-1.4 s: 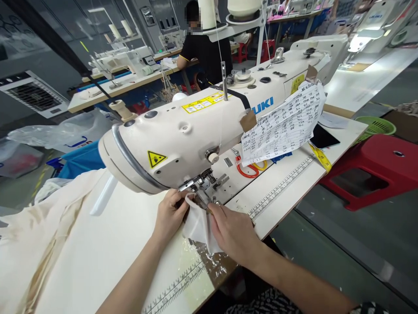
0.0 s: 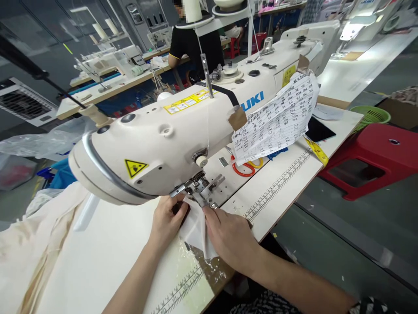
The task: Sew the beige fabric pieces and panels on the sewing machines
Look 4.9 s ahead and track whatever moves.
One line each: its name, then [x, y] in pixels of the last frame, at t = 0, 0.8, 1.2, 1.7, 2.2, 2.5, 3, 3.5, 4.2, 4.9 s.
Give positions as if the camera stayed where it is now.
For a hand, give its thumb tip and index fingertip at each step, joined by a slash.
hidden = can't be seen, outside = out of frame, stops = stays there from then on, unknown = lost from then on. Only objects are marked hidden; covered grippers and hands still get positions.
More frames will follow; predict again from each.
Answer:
wooden-handled awl: [202, 206] [200, 207] [199, 206] [199, 206] [203, 210] [220, 253] [226, 260] [225, 247] [217, 239] [207, 225]
sheer pale fabric piece: [196, 229] [194, 229] [193, 227] [196, 230] [198, 231] [211, 253] [215, 262] [216, 254] [212, 240] [201, 231]
left hand: [185, 201]/[186, 200] [185, 200]/[182, 201] [186, 200]/[185, 202] [184, 202]/[185, 200] [184, 203]/[189, 204] [184, 212]/[196, 203] [191, 223]/[198, 204] [194, 224]/[197, 202] [200, 233]/[203, 210] [188, 218]/[194, 201]
right hand: [211, 220]/[205, 210] [209, 226]/[205, 209] [211, 224]/[204, 214] [212, 226]/[203, 210] [213, 222]/[206, 205] [238, 259]/[223, 255] [248, 262]/[227, 252] [242, 251]/[224, 243] [231, 243]/[216, 235] [217, 232]/[206, 227]

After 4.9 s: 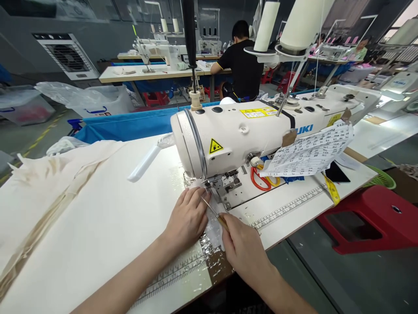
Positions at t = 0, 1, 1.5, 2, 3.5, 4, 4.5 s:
wooden-handled awl: [219, 219] [246, 229] [246, 229] [244, 224] [214, 222] [208, 237] [200, 255]
sheer pale fabric piece: [212, 222] [201, 196] [196, 192] [194, 189] [177, 177] [176, 182] [176, 182]
left hand: [204, 207]/[211, 194] [213, 220]/[216, 202] [217, 221]/[217, 204] [214, 217]/[215, 199] [200, 206]/[208, 195] outside outside/[72, 305]
right hand: [227, 229]/[217, 220] [249, 235]/[240, 236] [248, 234]/[241, 235] [247, 233]/[241, 215] [218, 231]/[210, 218] unknown

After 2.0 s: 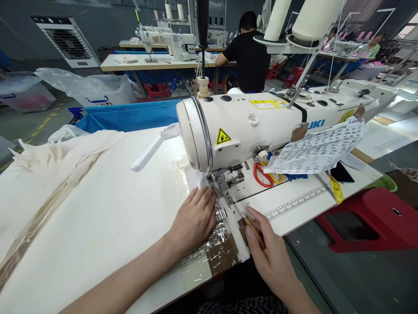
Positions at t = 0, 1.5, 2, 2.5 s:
wooden-handled awl: [246, 219] [216, 216] [209, 230] [201, 247]
sheer pale fabric piece: [197, 181] [180, 168] [179, 174] [179, 174]
left hand: [215, 211]/[217, 193] [202, 200]/[210, 189] outside [43, 306]/[74, 289]
right hand: [249, 228]/[243, 210] [220, 225]/[212, 212] unknown

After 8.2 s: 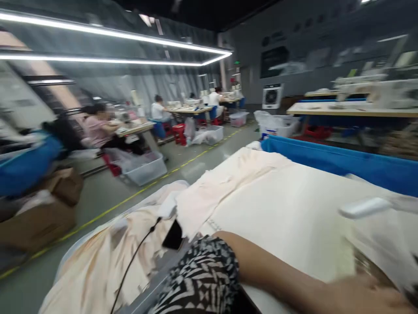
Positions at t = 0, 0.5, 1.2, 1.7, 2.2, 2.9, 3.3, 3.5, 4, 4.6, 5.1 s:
sheer pale fabric piece: [385, 244] [394, 275] outside outside outside outside outside outside outside outside outside

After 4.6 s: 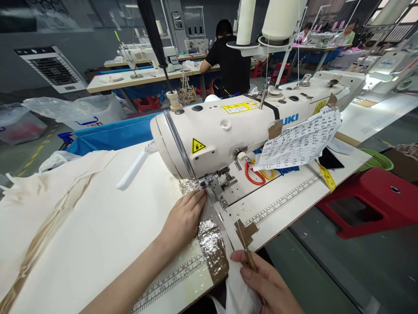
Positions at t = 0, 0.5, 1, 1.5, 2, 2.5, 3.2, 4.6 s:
wooden-handled awl: [248, 253] [245, 239] [237, 232] [229, 220] [225, 218] [185, 251] [213, 205] [212, 204]
sheer pale fabric piece: [236, 266] [231, 261] [223, 249] [218, 243] [212, 239] [190, 249] [202, 221] [203, 219]
left hand: [194, 208]/[209, 195] [194, 201]/[208, 196] [196, 202]/[209, 196] [196, 203]/[208, 195] [199, 203]/[206, 195] [201, 194]/[202, 198] [200, 191]/[200, 193] [197, 191]/[197, 193]
right hand: [243, 264]/[231, 257] [240, 248]/[231, 244] [233, 237]/[225, 234] [226, 223]/[219, 221] [223, 223]/[215, 220] [200, 256]/[183, 243] [221, 213]/[215, 205] [219, 213]/[215, 203]

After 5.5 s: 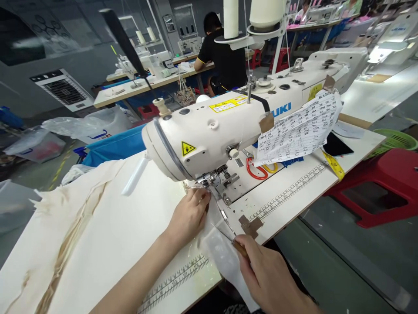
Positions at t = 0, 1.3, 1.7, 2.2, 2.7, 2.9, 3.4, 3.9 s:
wooden-handled awl: [235, 244] [229, 227] [225, 222] [220, 213] [225, 222] [230, 226] [245, 220] [246, 220]
sheer pale fabric piece: [223, 251] [224, 232] [222, 223] [214, 215] [215, 217] [215, 211] [194, 191] [190, 188]
left hand: [206, 203]/[213, 197] [211, 215]/[213, 195] [212, 217]/[214, 197] [206, 208]/[209, 192] [211, 211]/[212, 197] [215, 215]/[215, 199] [213, 216]/[216, 200] [216, 220]/[216, 200]
right hand: [245, 248]/[234, 242] [241, 234]/[228, 228] [237, 230]/[225, 224] [229, 219]/[221, 216] [230, 231]/[223, 234] [236, 232]/[228, 233] [245, 224]/[242, 230] [246, 225]/[241, 227]

